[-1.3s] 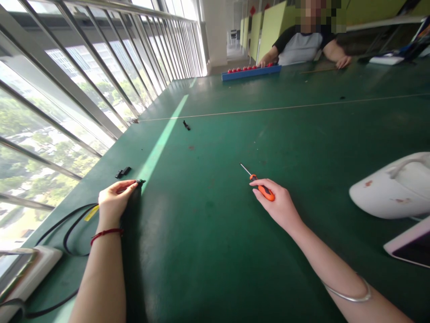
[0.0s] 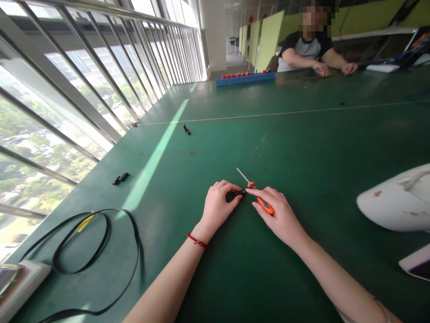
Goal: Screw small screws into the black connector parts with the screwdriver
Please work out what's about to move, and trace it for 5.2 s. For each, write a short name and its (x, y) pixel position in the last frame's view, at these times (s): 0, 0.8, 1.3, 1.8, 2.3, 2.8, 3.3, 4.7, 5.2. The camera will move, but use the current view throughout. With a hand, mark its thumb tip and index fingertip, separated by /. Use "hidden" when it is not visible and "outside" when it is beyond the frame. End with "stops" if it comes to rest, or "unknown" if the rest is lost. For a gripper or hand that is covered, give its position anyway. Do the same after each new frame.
orange and black screwdriver: (258, 196) (277, 179) (270, 160) (271, 166) (272, 167) (273, 166) (274, 166) (267, 166) (275, 173)
right hand: (256, 203)/(245, 192) (272, 178)/(273, 179) (262, 146)/(271, 157) (265, 155)/(272, 163) (264, 157)/(272, 165) (265, 156)/(273, 165) (266, 156)/(274, 163) (266, 163)/(263, 154) (269, 158)/(277, 170)

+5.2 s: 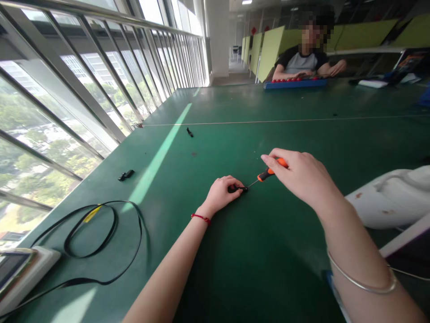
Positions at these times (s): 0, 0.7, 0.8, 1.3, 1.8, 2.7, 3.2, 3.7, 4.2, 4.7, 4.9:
orange and black screwdriver: (269, 172) (265, 172) (266, 172) (265, 175) (268, 202) (268, 213) (266, 209) (266, 216) (266, 210) (265, 216) (266, 211)
small black connector part: (238, 188) (238, 188) (238, 188) (236, 189) (226, 193) stops
left hand: (241, 192)/(244, 191) (242, 192)/(244, 190) (241, 193)/(244, 190) (237, 192)/(241, 189) (228, 194)/(232, 193) stops
right hand: (263, 159)/(271, 170) (260, 164)/(266, 174) (262, 167)/(263, 166) (253, 168)/(260, 170) (259, 197)/(259, 199) (262, 211)/(263, 206) (262, 213)/(268, 202) (257, 215)/(260, 204) (260, 214)/(263, 201) stops

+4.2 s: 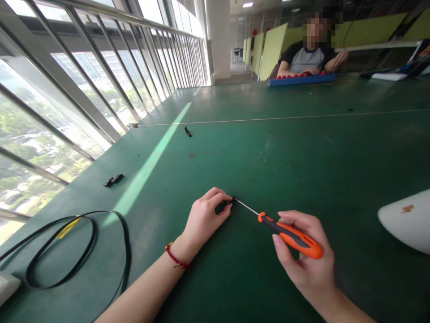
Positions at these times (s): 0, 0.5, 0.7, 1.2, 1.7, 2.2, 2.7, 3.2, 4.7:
orange and black screwdriver: (284, 231) (282, 239) (283, 233) (282, 241) (282, 236) (281, 243) (283, 235) stops
right hand: (275, 236)/(280, 219) (274, 238)/(276, 219) (274, 238)/(279, 219) (271, 241)/(271, 222) (273, 239)/(276, 220) (266, 243)/(265, 226) (269, 231)/(272, 220) (276, 230)/(288, 216) (271, 234)/(277, 222)

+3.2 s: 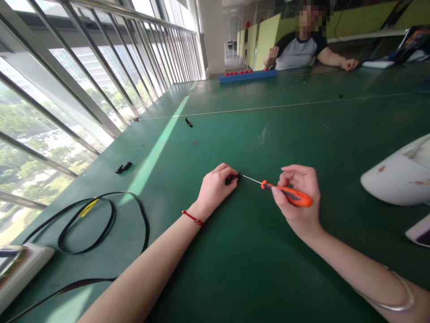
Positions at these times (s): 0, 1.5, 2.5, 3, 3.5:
orange and black screwdriver: (282, 192) (279, 193) (278, 201) (276, 204) (275, 203)
right hand: (272, 189)/(281, 176) (268, 193)/(273, 182) (268, 197)/(269, 201) (264, 202)/(273, 180) (262, 202)/(265, 196)

